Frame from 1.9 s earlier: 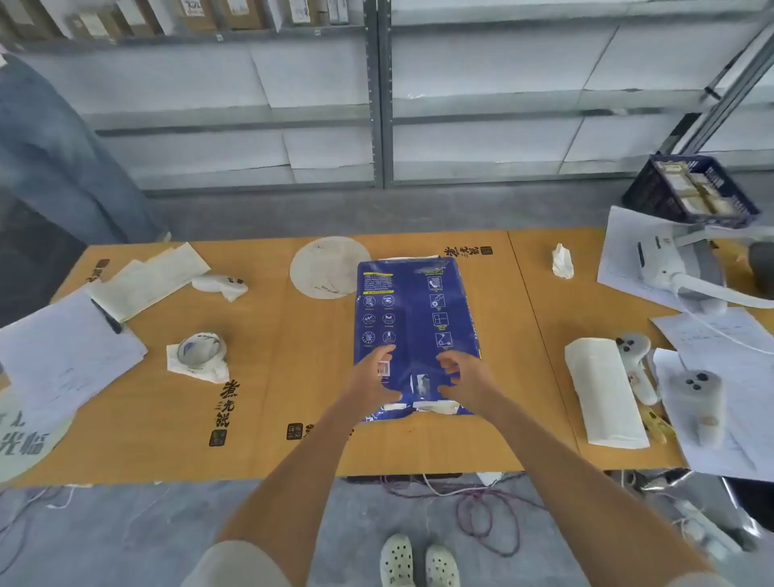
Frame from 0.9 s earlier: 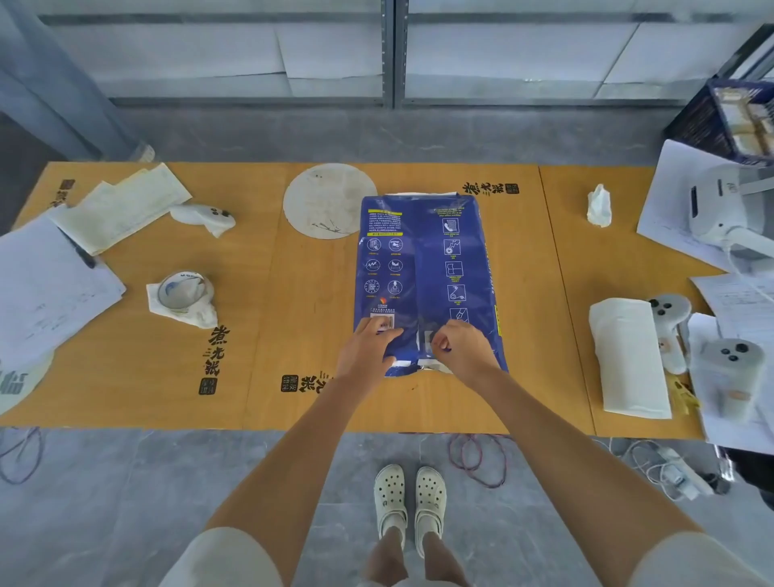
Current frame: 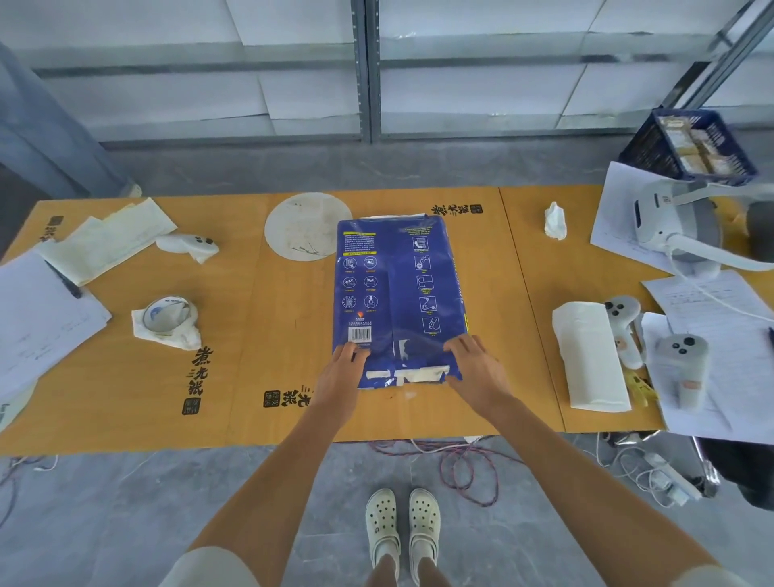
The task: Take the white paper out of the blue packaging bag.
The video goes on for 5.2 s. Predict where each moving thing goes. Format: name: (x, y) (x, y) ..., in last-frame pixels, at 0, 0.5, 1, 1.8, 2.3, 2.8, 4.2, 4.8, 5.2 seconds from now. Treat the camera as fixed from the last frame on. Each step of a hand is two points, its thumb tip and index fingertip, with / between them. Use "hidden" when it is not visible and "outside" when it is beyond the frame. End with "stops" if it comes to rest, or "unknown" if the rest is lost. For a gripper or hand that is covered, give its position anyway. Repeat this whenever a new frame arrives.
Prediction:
stack of white paper: hidden hidden (399, 322) (399, 322) (399, 322) (399, 322) (400, 320) (402, 336) (403, 358)
left hand: (362, 379)/(368, 345) (361, 376)/(367, 342) (326, 342)/(320, 358) (316, 340)/(315, 349) (318, 338)/(314, 347) (312, 343)/(300, 314) (343, 357)/(346, 353) (348, 388)/(337, 373) (345, 428)/(336, 406)
right hand: (446, 373)/(445, 349) (454, 372)/(444, 340) (477, 345)/(494, 358) (489, 336)/(493, 356) (484, 337)/(490, 345) (473, 349)/(468, 352) (464, 354)/(461, 357) (467, 380)/(466, 385) (469, 419)/(469, 428)

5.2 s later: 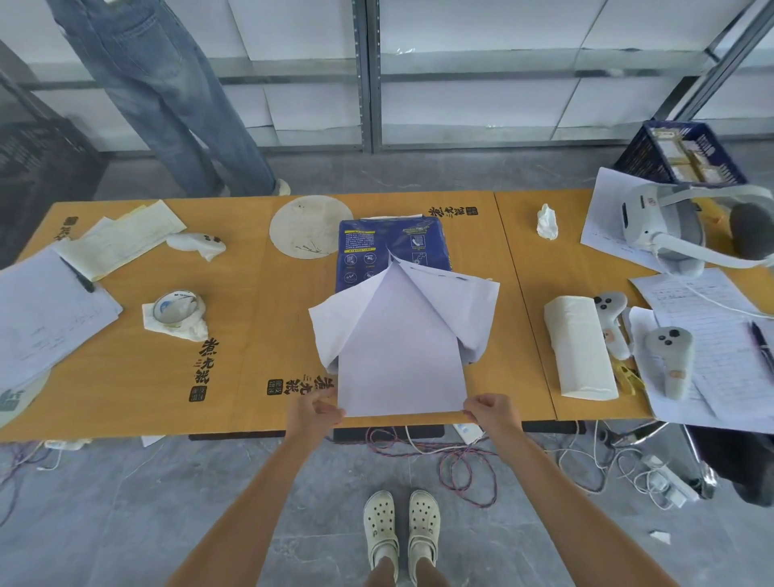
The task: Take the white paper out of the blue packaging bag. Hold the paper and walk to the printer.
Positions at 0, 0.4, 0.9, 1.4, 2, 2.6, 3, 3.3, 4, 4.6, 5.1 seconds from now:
stack of white paper: (400, 349) (399, 351) (400, 350) (412, 433) (415, 455) (328, 501) (174, 501) outside outside hidden hidden
left hand: (345, 413)/(336, 393) (350, 386)/(346, 376) (347, 372)/(341, 352) (351, 479)/(346, 449) (331, 546)/(322, 501) (245, 557)/(216, 482) outside/(61, 528) outside outside unknown
right hand: (464, 406)/(464, 414) (453, 385)/(464, 372) (452, 362)/(451, 349) (479, 479)/(480, 451) (483, 526)/(503, 462) (386, 543)/(394, 466) (213, 524)/(224, 454) (1, 540)/(7, 467) outside unknown

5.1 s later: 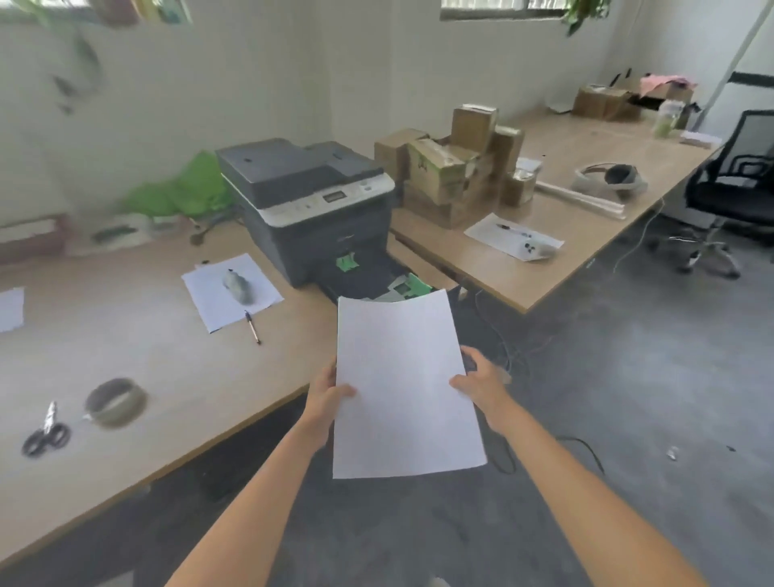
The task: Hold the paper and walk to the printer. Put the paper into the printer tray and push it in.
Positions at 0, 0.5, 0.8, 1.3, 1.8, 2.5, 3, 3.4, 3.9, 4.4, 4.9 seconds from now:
stack of white paper: (403, 385) (295, 314) (267, 289) (270, 300) (269, 291) (268, 304) (269, 314) (259, 277) (259, 250) (339, 245) (376, 249)
left hand: (357, 393)/(360, 356) (262, 335)/(242, 309) (237, 315)/(235, 297) (248, 330)/(247, 318) (198, 318)/(214, 306) (207, 317)/(207, 307) (221, 329)/(219, 322) (204, 296)/(154, 301) (233, 262)/(233, 255) (312, 239)/(310, 235) (346, 241)/(350, 235)
right hand: (450, 381)/(453, 350) (334, 299)/(329, 279) (307, 280)/(304, 273) (309, 295)/(296, 282) (304, 249)/(298, 242) (301, 268)/(295, 263) (308, 286)/(309, 286) (305, 257)/(301, 252) (317, 249)/(312, 246) (367, 221)/(360, 219) (403, 229)/(396, 229)

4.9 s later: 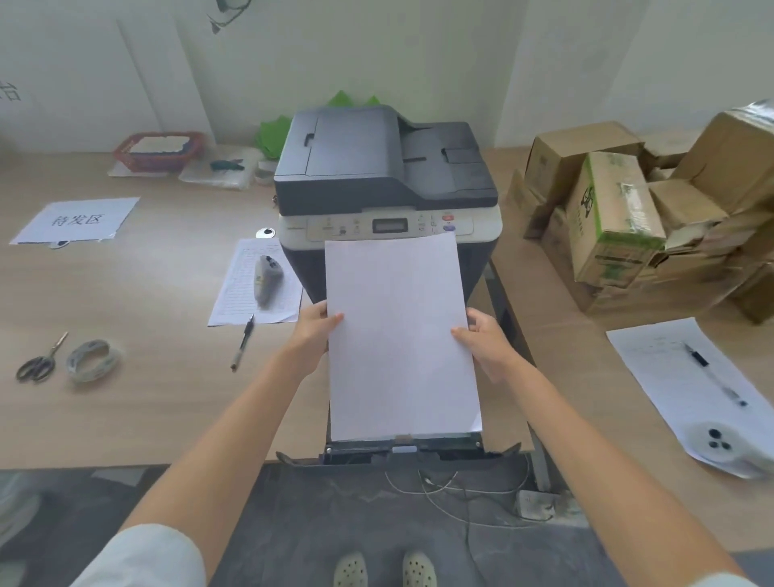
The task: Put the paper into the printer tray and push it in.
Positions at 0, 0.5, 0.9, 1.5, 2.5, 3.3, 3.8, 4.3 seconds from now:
stack of white paper: (399, 335) (397, 374) (399, 366) stops
left hand: (343, 316)/(355, 308) (346, 352)/(352, 341) (353, 345)/(355, 340) (355, 346)/(352, 338) (344, 400)/(341, 407) (338, 402)/(338, 410) (337, 420)/(340, 401) (263, 489)/(298, 455)
right hand: (449, 329)/(444, 319) (438, 359)/(441, 348) (438, 354)/(445, 344) (440, 356)/(444, 346) (457, 398)/(465, 399) (461, 398)/(462, 396) (480, 405)/(470, 397) (521, 479)/(508, 465)

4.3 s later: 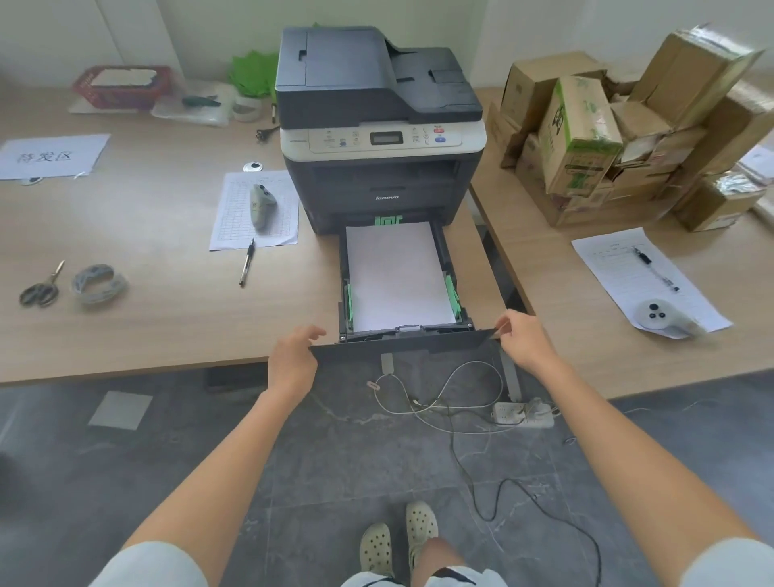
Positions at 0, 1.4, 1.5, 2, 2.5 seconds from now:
black printer paper tray: (398, 293) (403, 272) (402, 269) (395, 252) (389, 230)
left hand: (295, 357)/(321, 332) (355, 317)/(318, 311) (354, 310)/(316, 305) (349, 267)/(314, 265) (343, 234)/(312, 232)
right hand: (508, 334)/(497, 328) (459, 307)/(485, 307) (457, 302)/(482, 301) (437, 265)/(467, 263) (429, 232)/(455, 226)

